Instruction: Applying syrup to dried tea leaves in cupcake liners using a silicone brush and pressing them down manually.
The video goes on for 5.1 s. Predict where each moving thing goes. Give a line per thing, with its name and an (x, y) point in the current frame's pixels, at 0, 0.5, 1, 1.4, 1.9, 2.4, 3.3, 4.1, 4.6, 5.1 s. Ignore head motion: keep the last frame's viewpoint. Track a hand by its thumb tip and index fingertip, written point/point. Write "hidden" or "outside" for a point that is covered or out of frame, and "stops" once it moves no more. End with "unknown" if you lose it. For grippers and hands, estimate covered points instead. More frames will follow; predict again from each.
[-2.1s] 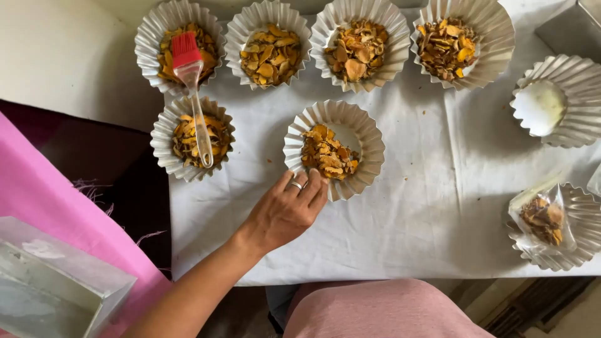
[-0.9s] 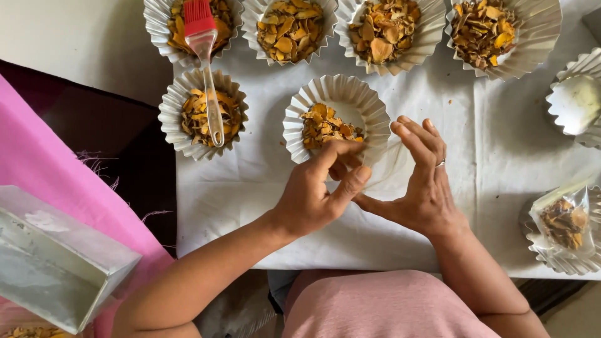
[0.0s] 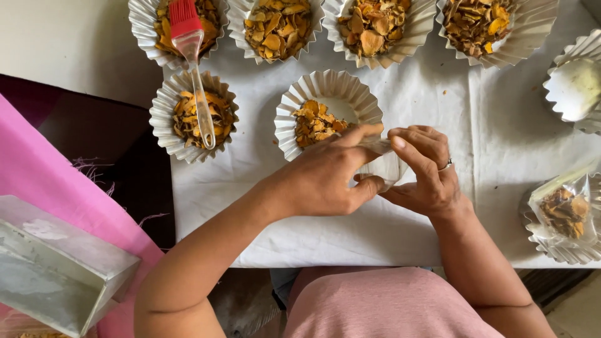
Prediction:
small clear plastic bag: (385, 163) (412, 123) (406, 121) (410, 126) (403, 130) (399, 131) (391, 139) (420, 129) (409, 144) (405, 126)
bunch of dried orange-brown slices: (319, 124) (319, 124) (319, 124) (365, 132) (367, 130) (356, 126) (362, 125) (367, 133) stops
left hand: (384, 188)/(386, 176) (320, 113)/(331, 89) (320, 144)/(334, 120) (337, 148)/(347, 124) (337, 137)/(344, 138) (352, 133)/(346, 124) (374, 143)/(368, 125) (358, 131)/(370, 113) (413, 204)/(405, 147) (320, 150)/(337, 116)
right hand: (361, 180)/(394, 137) (384, 144)/(428, 89) (383, 144)/(420, 89) (391, 148)/(422, 90) (388, 151)/(411, 95) (380, 155)/(408, 100) (367, 150)/(392, 107) (380, 157)/(457, 91) (375, 155)/(436, 110) (384, 150)/(434, 95)

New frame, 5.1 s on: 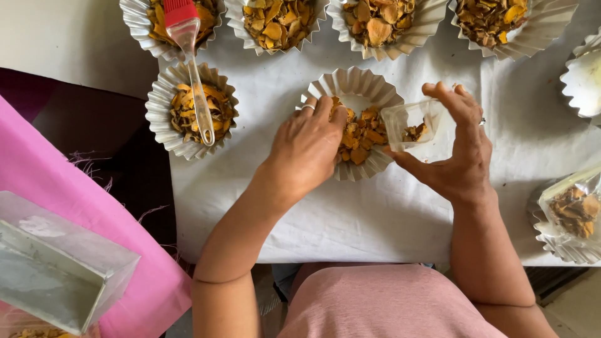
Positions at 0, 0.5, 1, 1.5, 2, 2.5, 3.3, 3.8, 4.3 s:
small clear plastic bag: (410, 125) (400, 129) (400, 127) (409, 135) (416, 133) (407, 131) (403, 140) (430, 116) (425, 118)
bunch of dried orange-brown slices: (359, 133) (363, 132) (360, 122) (371, 120) (373, 129) stops
left hand: (321, 147)/(339, 112) (327, 131)/(341, 124) (342, 128)/(352, 89) (361, 127)/(393, 104) (374, 148)/(423, 130) (403, 157)/(385, 134) (406, 182)/(394, 147) (345, 137)/(356, 106) (368, 158)/(354, 124)
right hand: (387, 148)/(442, 92) (379, 151)/(417, 96) (376, 146)/(417, 96) (376, 142)/(409, 100) (379, 143)/(425, 96) (382, 151)/(437, 102) (376, 167)/(432, 111) (400, 133)/(463, 85) (395, 138)/(456, 88)

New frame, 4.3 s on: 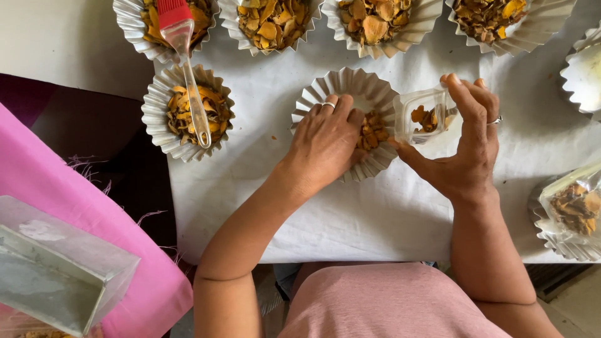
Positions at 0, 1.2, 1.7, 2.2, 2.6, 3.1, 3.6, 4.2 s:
small clear plastic bag: (422, 116) (411, 120) (394, 132) (401, 131) (399, 134) (401, 141) (424, 114) (410, 121)
bunch of dried orange-brown slices: (370, 131) (352, 123) (361, 127) (381, 131) (395, 137) (401, 142) (426, 117) (413, 123)
left hand: (366, 157)/(351, 123) (356, 130)/(351, 114) (374, 136)/(364, 125) (377, 133)/(392, 110) (394, 179)/(390, 129) (404, 201)/(380, 169) (324, 153)/(335, 127) (323, 132)/(338, 117)
right hand: (392, 137)/(451, 86) (385, 141)/(438, 89) (368, 141)/(410, 109) (369, 145)/(423, 99) (370, 156)/(428, 106) (372, 150)/(420, 116) (386, 136)/(458, 81) (377, 143)/(438, 88)

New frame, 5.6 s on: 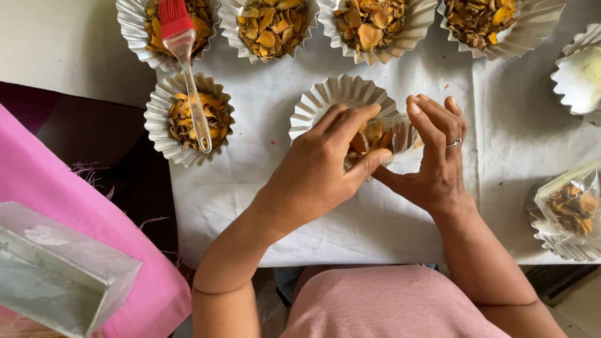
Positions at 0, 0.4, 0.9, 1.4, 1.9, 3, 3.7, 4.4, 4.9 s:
small clear plastic bag: (393, 136) (393, 138) (395, 140) (395, 141) (435, 117) (414, 125) (408, 127) (392, 145) (394, 140)
bunch of dried orange-brown slices: (378, 138) (381, 140) (385, 142) (393, 146) (435, 119) (416, 125) (410, 128) (383, 145) (395, 141)
left hand: (385, 156)/(378, 106) (361, 142)/(381, 123) (368, 131)/(369, 130) (399, 183)/(391, 137) (355, 134)/(370, 102) (321, 140)/(340, 130) (321, 133)/(334, 131) (374, 158)/(363, 140) (368, 147)/(357, 124)
right hand: (369, 150)/(413, 110) (366, 153)/(413, 108) (361, 160)/(416, 112) (368, 161)/(413, 114) (400, 133)/(470, 89) (382, 142)/(442, 95) (379, 144)/(433, 98) (361, 162)/(404, 121) (367, 163)/(418, 115)

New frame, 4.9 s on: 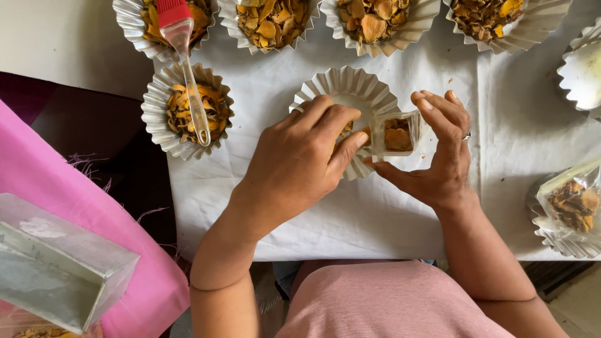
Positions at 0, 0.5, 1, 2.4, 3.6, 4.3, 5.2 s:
small clear plastic bag: (396, 134) (403, 132) (397, 83) (414, 93) (412, 94) (407, 95) (404, 104)
bunch of dried orange-brown slices: (397, 135) (402, 133) (399, 85) (418, 95) (416, 95) (410, 97) (414, 105)
left hand: (370, 141)/(359, 118) (396, 154)/(388, 141) (369, 128)/(371, 121) (382, 137)/(375, 118) (380, 137)/(382, 94) (378, 132)/(369, 109) (384, 142)/(390, 117)
right hand: (368, 158)/(421, 109) (375, 151)/(430, 105) (457, 103)/(445, 79) (461, 103)/(461, 104) (459, 101)/(461, 106) (455, 100)/(456, 106) (399, 148)/(490, 73)

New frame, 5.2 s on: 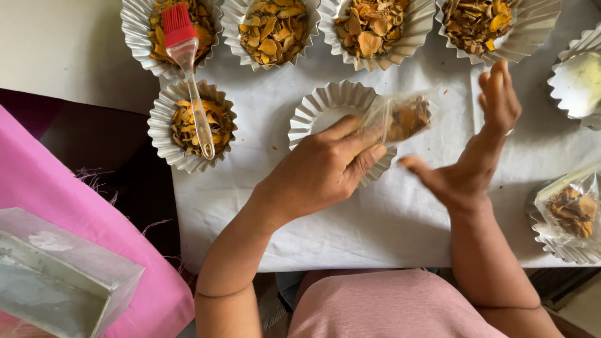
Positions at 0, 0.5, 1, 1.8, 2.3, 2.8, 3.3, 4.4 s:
small clear plastic bag: (399, 118) (397, 148) (440, 120) (421, 129) (415, 130) (400, 137) (423, 123) (390, 137)
bunch of dried orange-brown slices: (408, 119) (406, 149) (442, 123) (425, 131) (419, 132) (405, 134) (424, 124) (392, 137)
left hand: (381, 155)/(387, 131) (403, 198)/(393, 146) (351, 155)/(359, 123) (313, 153)/(333, 140) (320, 151)/(338, 148) (355, 143)/(345, 133) (350, 140)/(358, 133) (323, 169)/(339, 161)
right hand: (397, 160)/(479, 88) (375, 186)/(414, 117) (409, 147)/(476, 101) (395, 158)/(461, 107) (390, 161)/(452, 108) (373, 158)/(430, 112) (394, 151)/(459, 102) (369, 161)/(423, 111)

